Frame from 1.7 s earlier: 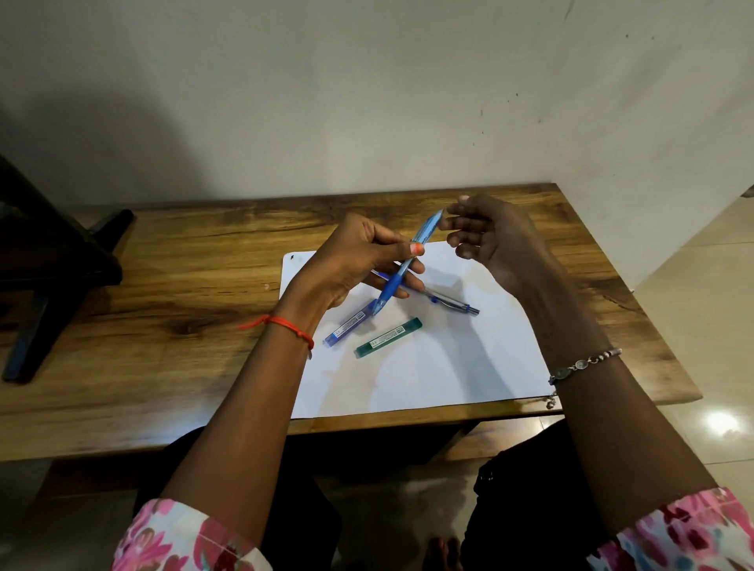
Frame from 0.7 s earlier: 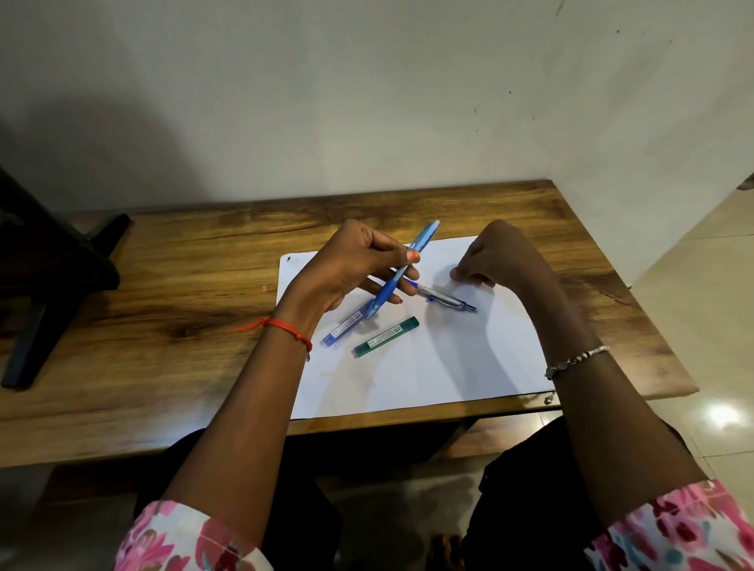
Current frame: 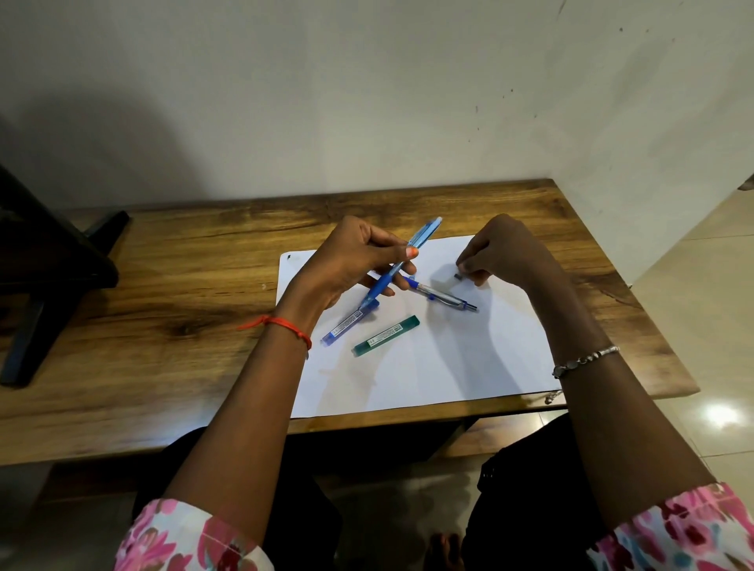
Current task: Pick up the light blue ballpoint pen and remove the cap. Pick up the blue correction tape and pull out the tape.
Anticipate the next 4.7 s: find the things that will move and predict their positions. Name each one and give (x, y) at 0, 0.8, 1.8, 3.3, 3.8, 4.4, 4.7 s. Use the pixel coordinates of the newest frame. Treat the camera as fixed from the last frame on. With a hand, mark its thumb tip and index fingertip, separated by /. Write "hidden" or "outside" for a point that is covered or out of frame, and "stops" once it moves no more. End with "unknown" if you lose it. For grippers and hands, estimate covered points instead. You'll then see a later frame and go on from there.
light blue mechanical pencil: (401, 264) (422, 235) (449, 264) stops
blue lead refill case: (349, 323) (349, 323) (349, 323) (387, 267) (408, 258) stops
small blue lead case cap: (373, 305) (373, 305) (373, 305) (454, 243) hidden hidden hidden
left hand: (412, 249)/(415, 255) (385, 237)/(392, 210) (387, 282)/(367, 284) (412, 251)/(413, 250) (408, 254)/(410, 245) stops
right hand: (469, 267)/(461, 266) (447, 254)/(447, 233) (460, 249)/(464, 241) (449, 229)/(439, 232) (427, 260)/(415, 256) stops

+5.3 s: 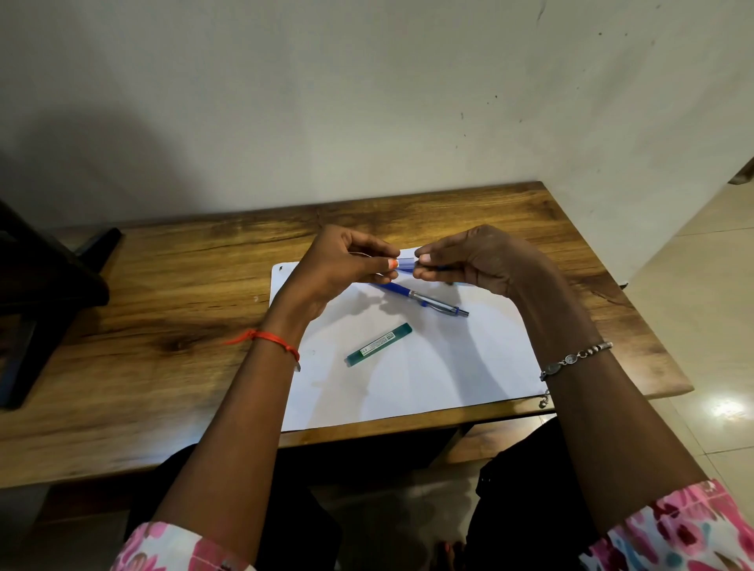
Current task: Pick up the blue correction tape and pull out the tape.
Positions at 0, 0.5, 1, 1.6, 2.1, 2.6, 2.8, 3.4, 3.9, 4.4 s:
blue lead refill case: (398, 264) (393, 256) (385, 253) (384, 255) (377, 247) (387, 250) (389, 252) (382, 255) stops
thin pencil lead: hidden hidden (415, 237) hidden hidden (425, 224) (425, 226) hidden hidden hidden
left hand: (391, 267)/(393, 255) (391, 260)/(398, 247) (391, 251)/(399, 241) (392, 253)/(400, 242) (382, 243)/(394, 237) (392, 247)/(404, 240) (392, 249)/(405, 241) (387, 252)/(400, 245) stops
right hand: (426, 265)/(419, 259) (422, 237)/(418, 233) (431, 213)/(422, 206) (420, 244)/(419, 249) (459, 199)/(452, 206) (439, 217)/(434, 221) (437, 219)/(432, 223) (460, 220)/(444, 209) (418, 239)/(412, 224) (415, 245)/(411, 220)

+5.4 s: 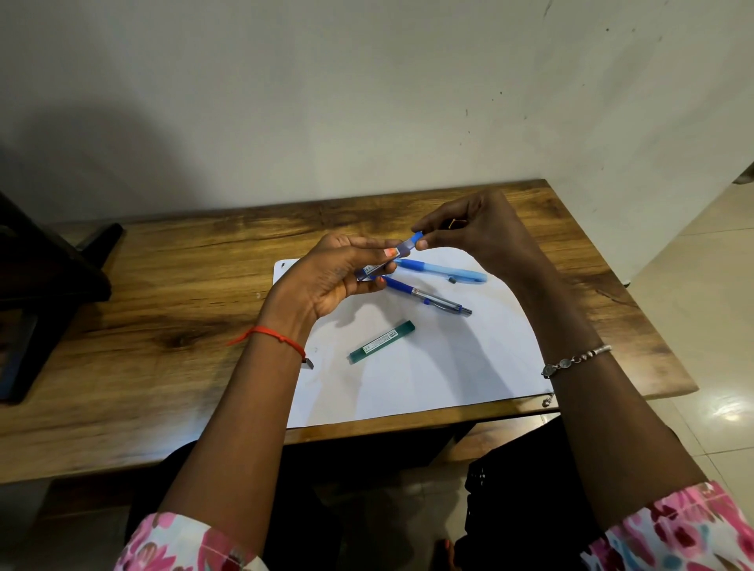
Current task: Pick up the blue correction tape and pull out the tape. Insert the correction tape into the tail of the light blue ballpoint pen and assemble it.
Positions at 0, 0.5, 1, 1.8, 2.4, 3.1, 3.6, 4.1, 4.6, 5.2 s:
light blue mechanical pencil: (439, 271) (439, 271) (439, 271) (439, 271) (444, 270) (407, 215) (411, 219) stops
blue lead refill case: (385, 260) (387, 261) (388, 262) (371, 307) stops
small blue lead case cap: (416, 238) (417, 242) (414, 248) (393, 303) stops
tiny dark pencil eraser plug: (452, 280) (452, 280) (452, 280) (452, 280) (452, 280) (452, 280) (452, 280) (452, 280) (452, 280) (452, 228)
thin pencil lead: hidden hidden hidden hidden hidden (489, 157) (477, 149) (474, 152) (451, 171) hidden
left hand: (394, 254)/(403, 248) (395, 256)/(402, 252) (393, 257)/(402, 251) (382, 242)/(388, 238) (420, 256)/(430, 249) (391, 235)/(393, 228) (401, 239)/(402, 231) stops
right hand: (413, 246)/(411, 229) (415, 252)/(411, 226) (413, 256)/(407, 233) (394, 244)/(396, 250) (478, 195)/(472, 201) (476, 167)/(475, 157) (467, 158)/(467, 146) (462, 164)/(464, 149) (454, 163)/(444, 159) (453, 289)/(459, 274)

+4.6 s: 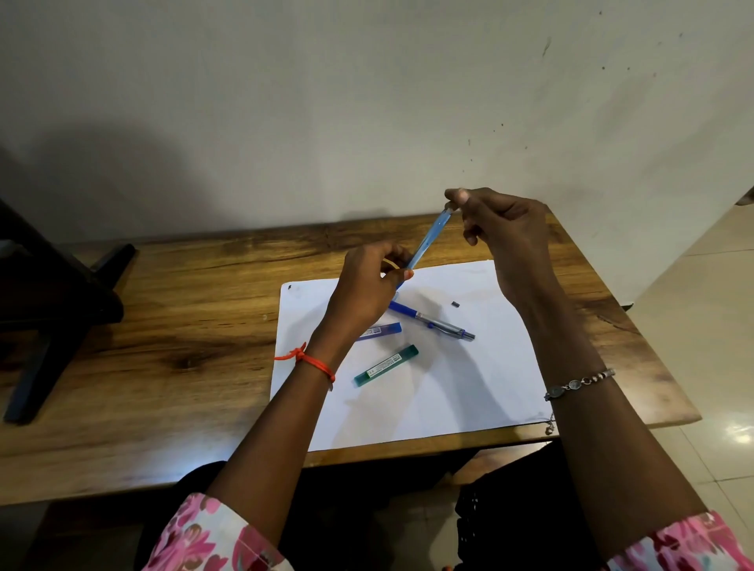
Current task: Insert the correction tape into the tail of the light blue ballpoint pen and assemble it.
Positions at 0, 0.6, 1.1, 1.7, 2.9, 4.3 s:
light blue mechanical pencil: (418, 253) (415, 250) (418, 252) (420, 254) (402, 239) (413, 252)
tiny dark pencil eraser plug: (455, 304) (454, 255) (454, 205) (452, 208) (427, 192) (448, 213)
left hand: (410, 266)/(410, 256) (407, 262)/(408, 253) (408, 264)/(411, 256) (410, 268)/(411, 260) (394, 257)/(392, 248) (401, 266)/(402, 255)
right hand: (456, 195)/(447, 191) (456, 313)/(461, 298) (460, 204)/(455, 194) (453, 209)/(451, 197) (428, 265)/(418, 256) (465, 204)/(452, 192)

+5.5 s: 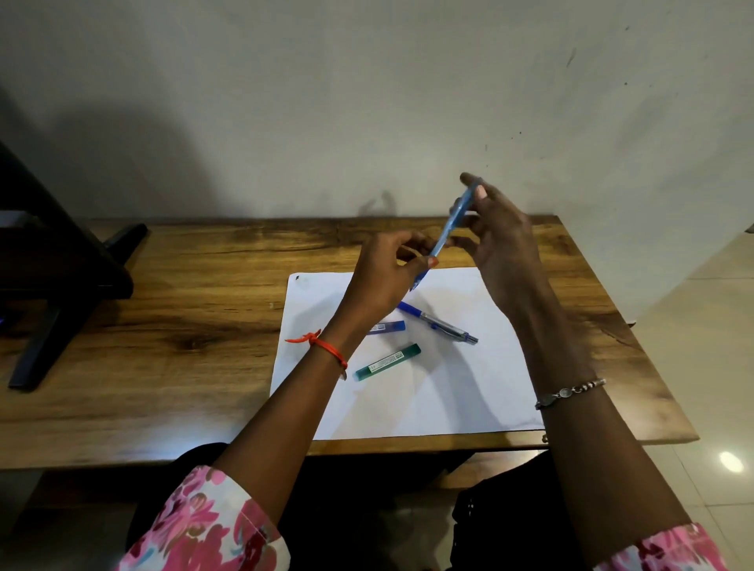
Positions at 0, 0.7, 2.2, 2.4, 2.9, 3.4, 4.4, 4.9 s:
light blue mechanical pencil: (444, 237) (515, 240) (519, 234) (517, 236) (521, 234) stops
clear pencil end cap: (477, 182) (568, 193) (567, 178) (562, 184) (567, 181) (571, 182) stops
left hand: (434, 256)/(434, 247) (444, 296)/(455, 298) (459, 301)/(469, 304) stops
right hand: (471, 193)/(446, 191) (561, 185)/(535, 232) (570, 170)/(510, 209) (559, 178)/(513, 211) (562, 178)/(510, 204) (565, 178)/(512, 202) (568, 180)/(519, 204) (570, 182)/(520, 207)

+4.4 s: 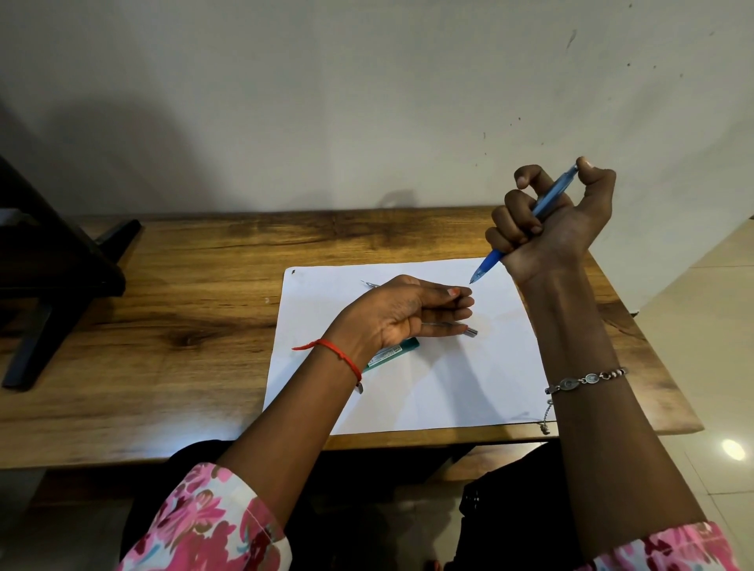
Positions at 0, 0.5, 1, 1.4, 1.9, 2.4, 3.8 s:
light blue mechanical pencil: (524, 224) (525, 224) (525, 226) (526, 226) (520, 212) (480, 194) (444, 294)
clear pencil end cap: (574, 170) (576, 170) (574, 172) (580, 176) (578, 170) (543, 209) hidden
left hand: (457, 297)/(468, 301) (457, 297)/(468, 301) (457, 299)/(469, 301) (457, 301)/(470, 302) (462, 300)/(473, 299) (451, 266)/(459, 264) (370, 255)/(372, 255)
right hand: (568, 166)/(517, 191) (570, 167)/(519, 194) (570, 168)/(520, 195) (576, 170)/(524, 195) (557, 173)/(531, 188) (494, 198)/(487, 193) (453, 287)/(452, 285)

